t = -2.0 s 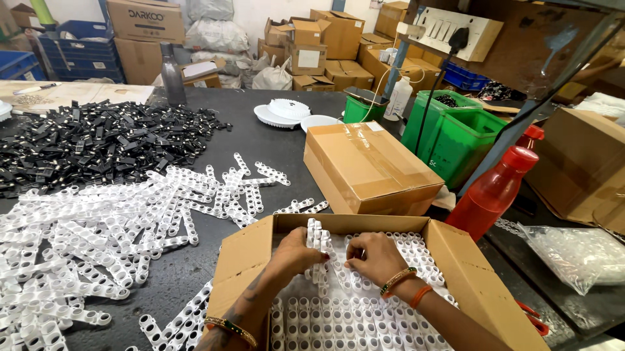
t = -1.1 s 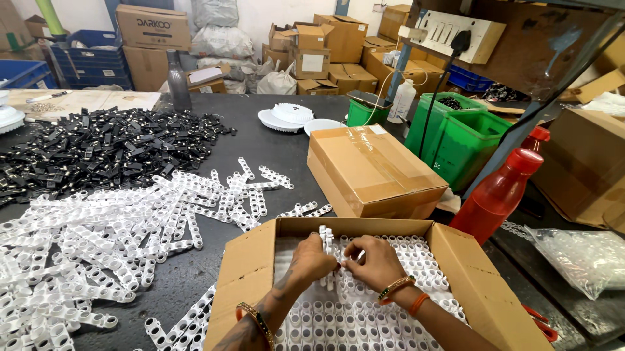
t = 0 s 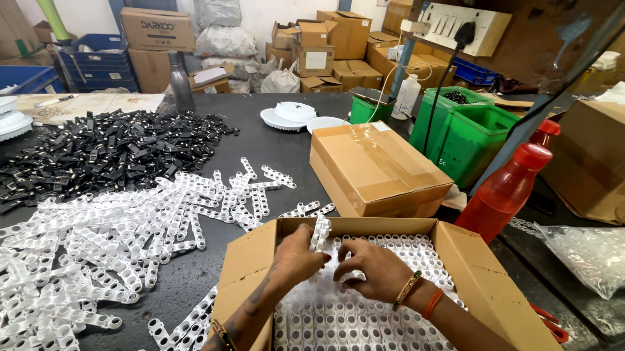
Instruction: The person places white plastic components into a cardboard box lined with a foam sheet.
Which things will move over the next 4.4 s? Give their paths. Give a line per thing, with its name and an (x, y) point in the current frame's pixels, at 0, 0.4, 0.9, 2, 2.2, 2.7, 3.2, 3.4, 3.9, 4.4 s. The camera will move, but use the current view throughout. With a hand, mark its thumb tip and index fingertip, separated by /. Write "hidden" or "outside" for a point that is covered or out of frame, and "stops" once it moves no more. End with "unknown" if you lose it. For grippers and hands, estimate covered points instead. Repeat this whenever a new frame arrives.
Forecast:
bunch of white plastic strips: (319, 241) (330, 251) (323, 253) (339, 260) (337, 259) (322, 259) (319, 259) (323, 258) (339, 257) hidden
left hand: (329, 256)/(314, 240) (341, 268)/(325, 254) (320, 252)/(316, 249) (342, 276)/(336, 242) (334, 255)/(335, 232) (314, 269)/(321, 248) (311, 263)/(310, 243) (316, 267)/(315, 246) (346, 259)/(340, 236) (379, 287)/(372, 248)
right hand: (345, 290)/(339, 283) (343, 249)/(342, 234) (331, 245)/(336, 237) (370, 276)/(372, 269) (348, 286)/(351, 279) (335, 291)/(334, 283) (334, 283)/(336, 278) (343, 267)/(343, 258) (374, 242)/(372, 238) (409, 217)/(407, 211)

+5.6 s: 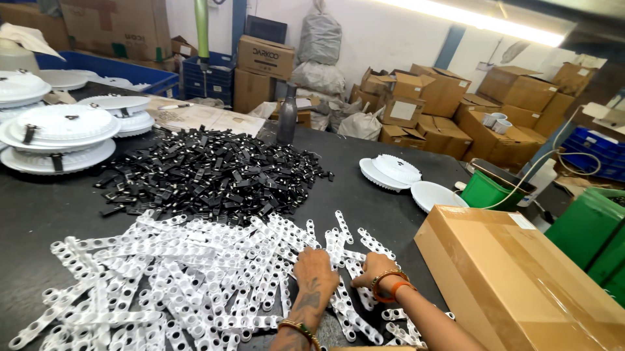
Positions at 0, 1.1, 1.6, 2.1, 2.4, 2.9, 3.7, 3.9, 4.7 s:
white plastic strips with holes: (359, 278) (407, 259) outside outside outside hidden hidden hidden hidden
white plastic strips with holes: (334, 250) (311, 275) outside outside outside outside hidden hidden hidden
white plastic strip with holes: hidden hidden hidden (345, 314) (345, 314) (345, 314) (345, 314) (345, 314) (411, 326)
left hand: (329, 271)/(321, 261) (314, 289)/(302, 281) outside outside outside outside outside outside/(433, 345) outside
right hand: (353, 287)/(370, 277) (393, 264)/(398, 262) outside outside outside outside outside outside outside

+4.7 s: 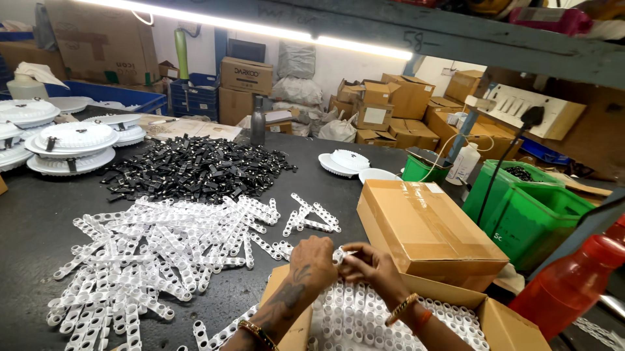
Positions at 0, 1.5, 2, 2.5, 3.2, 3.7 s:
right hand: (349, 258)/(343, 251) outside outside outside outside (505, 311)/(511, 299)

